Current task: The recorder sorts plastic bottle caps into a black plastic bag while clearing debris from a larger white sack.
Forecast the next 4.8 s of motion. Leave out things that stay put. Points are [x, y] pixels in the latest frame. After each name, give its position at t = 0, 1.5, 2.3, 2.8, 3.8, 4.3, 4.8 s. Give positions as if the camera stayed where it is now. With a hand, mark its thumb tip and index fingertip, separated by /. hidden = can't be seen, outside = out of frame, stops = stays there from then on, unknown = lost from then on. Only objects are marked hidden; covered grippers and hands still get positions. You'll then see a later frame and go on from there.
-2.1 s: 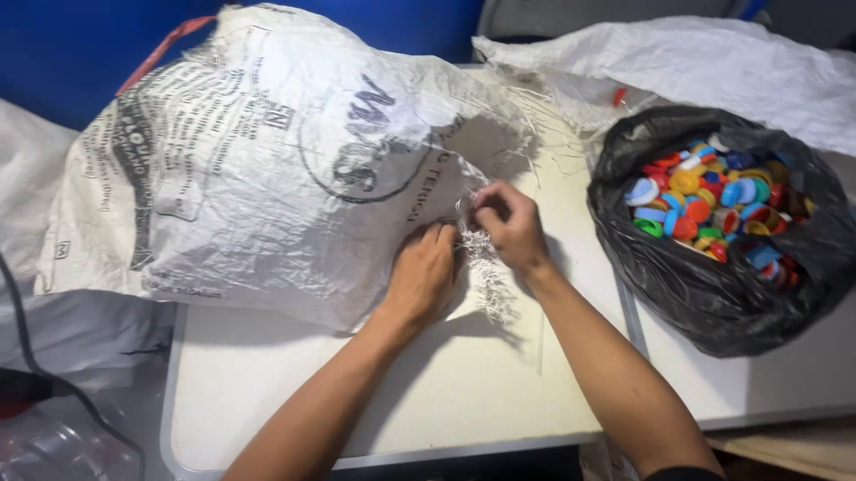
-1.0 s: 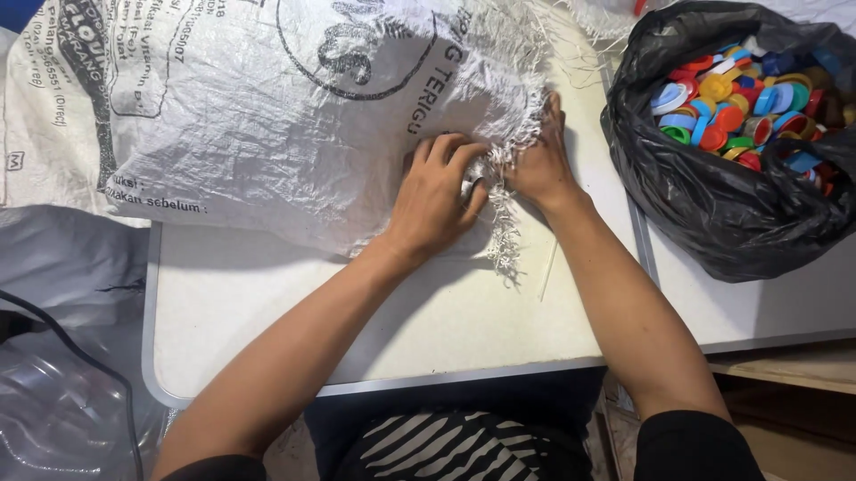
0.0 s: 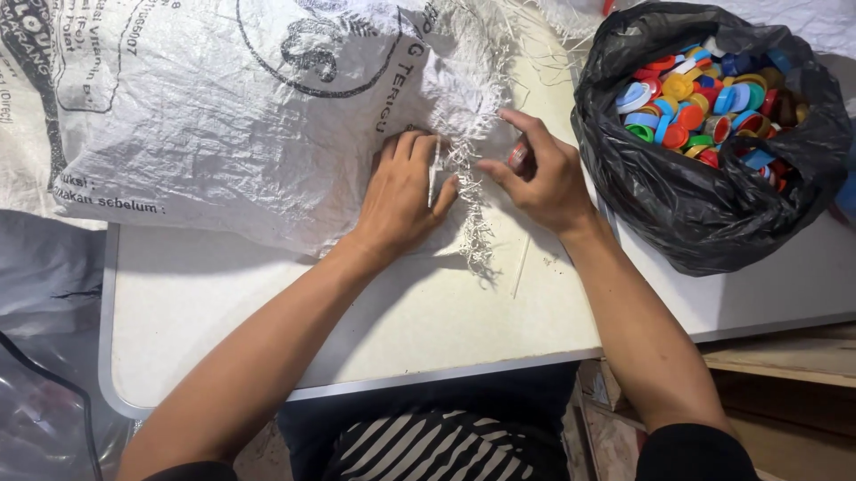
clear plastic bottle: [479, 150] [498, 161] [502, 165] [502, 165] [504, 169] stops
left hand: [453, 183]/[440, 143] [465, 196]/[455, 134] [463, 198]/[462, 135] [462, 199]/[461, 135] [463, 200]/[465, 135] stops
right hand: [479, 167]/[505, 115] [566, 127]/[575, 106] [605, 124]/[619, 95] [611, 119]/[626, 100] [610, 121]/[624, 103] [620, 111]/[628, 97] [621, 115]/[627, 89]

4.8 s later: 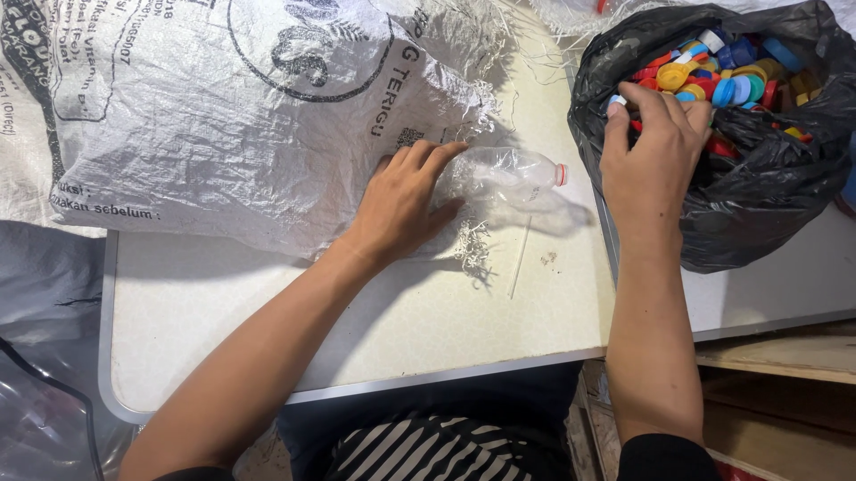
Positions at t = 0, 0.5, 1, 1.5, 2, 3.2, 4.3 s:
blue cap with dark inside: hidden hidden [613, 95] [595, 96] [598, 93] [589, 100] [497, 192]
right hand: [616, 116]/[621, 90] [601, 123]/[609, 109] [602, 116]/[623, 93] [596, 126]/[608, 98] [596, 125]/[618, 99] [611, 120]/[618, 108] [593, 120]/[618, 111]

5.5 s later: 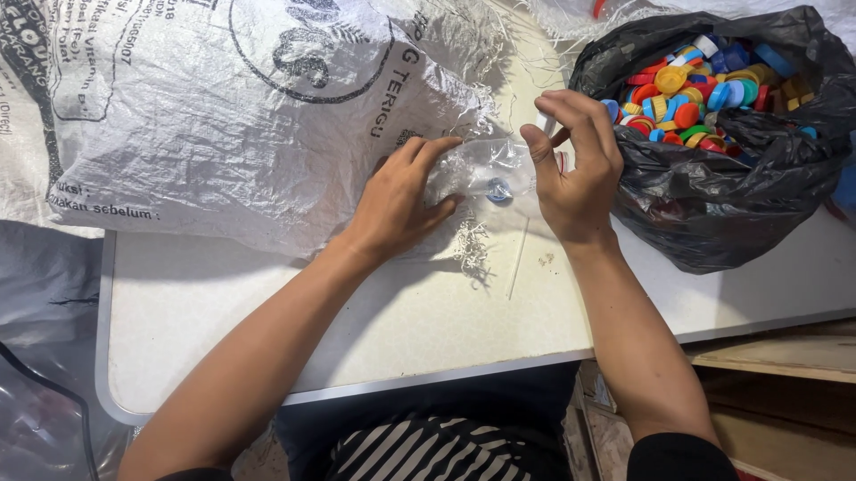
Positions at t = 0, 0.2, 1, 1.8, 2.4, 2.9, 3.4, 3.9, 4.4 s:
white bottle cap: [544, 122] [545, 126] [598, 130] hidden hidden [659, 125] stops
light blue bottle cap: [609, 111] [609, 111] hidden [610, 116] [602, 116] [561, 120] [564, 122] [568, 123] [566, 129]
right hand: [522, 126]/[540, 103] [524, 128]/[539, 108] [574, 119]/[589, 107] [610, 129]/[620, 111] [610, 120]/[616, 110] [566, 126]/[567, 100] [570, 126]/[570, 101] [576, 129]/[570, 102] [575, 138]/[560, 108]

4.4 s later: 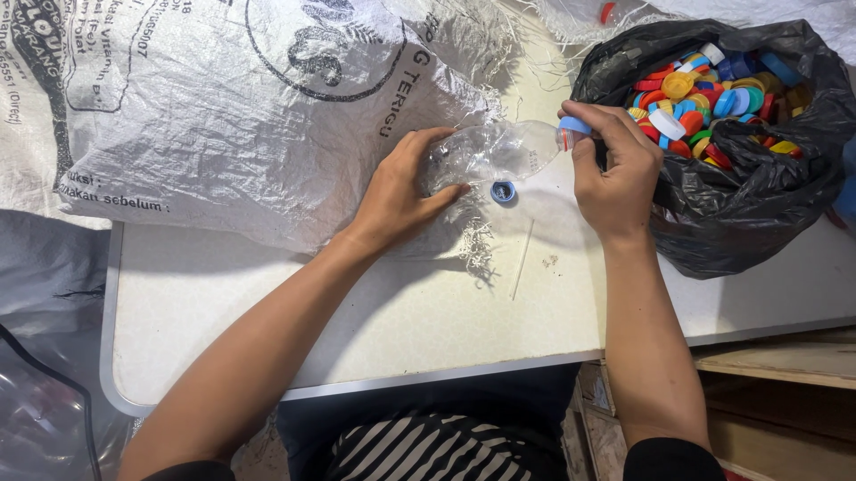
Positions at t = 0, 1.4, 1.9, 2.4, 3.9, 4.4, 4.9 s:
right hand: [583, 137]/[570, 106] [585, 153]/[562, 111] [567, 143]/[564, 104] [559, 139]/[574, 116] [560, 137]/[564, 104] [554, 135]/[578, 129] [563, 140]/[569, 115]

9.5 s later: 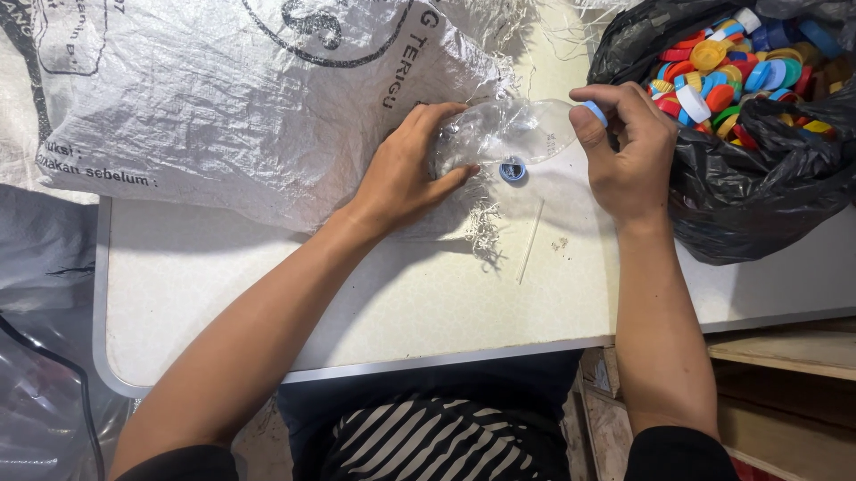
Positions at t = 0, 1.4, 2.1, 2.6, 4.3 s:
light blue bottle cap: [594, 114] [591, 102] [589, 113] [667, 76] hidden
right hand: [570, 107]/[579, 98] [586, 112]/[586, 83] [602, 95]/[586, 97] [649, 84]/[679, 58] unknown

